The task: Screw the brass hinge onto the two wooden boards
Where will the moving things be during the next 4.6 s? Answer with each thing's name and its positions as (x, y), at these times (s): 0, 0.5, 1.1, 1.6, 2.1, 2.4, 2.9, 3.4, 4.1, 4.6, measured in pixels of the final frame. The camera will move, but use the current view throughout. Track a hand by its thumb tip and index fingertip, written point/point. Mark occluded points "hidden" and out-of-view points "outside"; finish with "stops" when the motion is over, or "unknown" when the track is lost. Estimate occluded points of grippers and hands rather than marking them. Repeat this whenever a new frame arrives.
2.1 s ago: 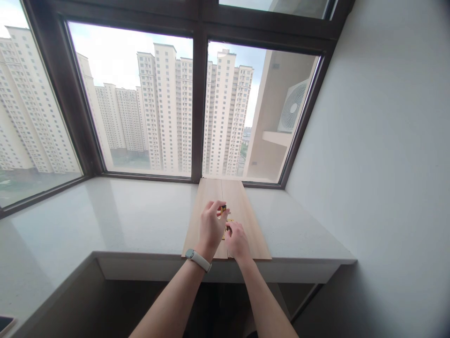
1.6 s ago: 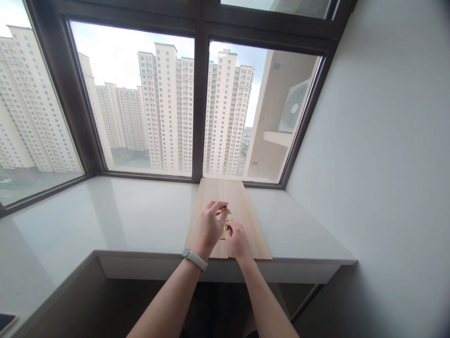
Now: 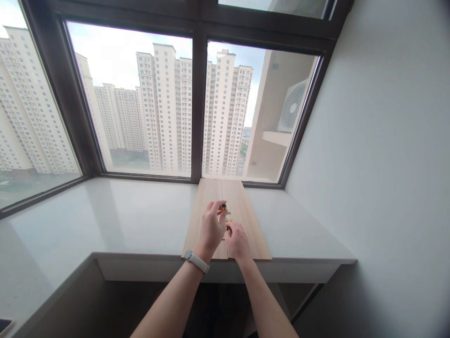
left hand: (226, 209)/(228, 204) (228, 210)/(228, 207) (229, 211)/(227, 207) (226, 210)/(228, 205) (228, 210)/(228, 206) (226, 209)/(225, 205) (222, 208)/(221, 205) (227, 211)/(226, 206) (226, 211)/(224, 205) (226, 211)/(223, 212)

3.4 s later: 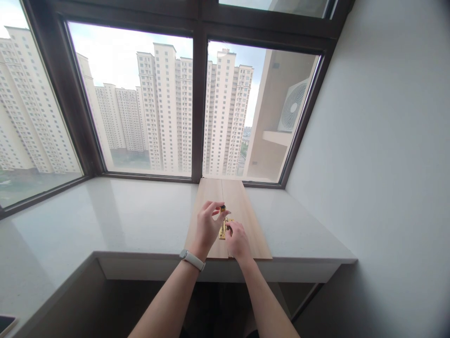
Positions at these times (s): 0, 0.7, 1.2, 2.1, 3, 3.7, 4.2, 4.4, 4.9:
yellow and black screwdriver: (223, 212) (221, 211) (222, 213) (217, 214) (221, 209) (224, 209) (226, 209) (229, 208) (232, 208)
left hand: (227, 211)/(227, 206) (226, 211)/(225, 205) (227, 211)/(223, 212) (222, 213)/(217, 210) (225, 207)/(221, 205) (229, 207)/(225, 205) (232, 207)/(228, 204) (233, 207)/(230, 204) (236, 207)/(233, 203)
right hand: (230, 230)/(225, 225) (230, 230)/(224, 225) (230, 230)/(225, 226) (225, 214)/(228, 215) (236, 220)/(237, 220) (235, 227)/(233, 228) stops

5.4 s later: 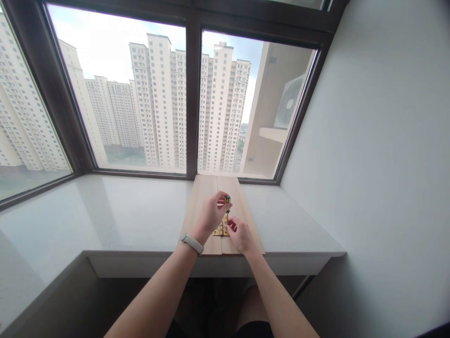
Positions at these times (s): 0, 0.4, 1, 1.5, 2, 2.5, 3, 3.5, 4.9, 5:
left hand: (231, 204)/(230, 199) (230, 203)/(234, 196) (231, 202)/(237, 196) (224, 213)/(220, 203) (224, 241)/(216, 219) stops
right hand: (228, 226)/(225, 225) (228, 226)/(226, 226) (232, 214)/(235, 201) (230, 207)/(229, 197) (239, 195)/(229, 196) (236, 194)/(228, 196) (239, 195)/(230, 199) (233, 194)/(231, 199) stops

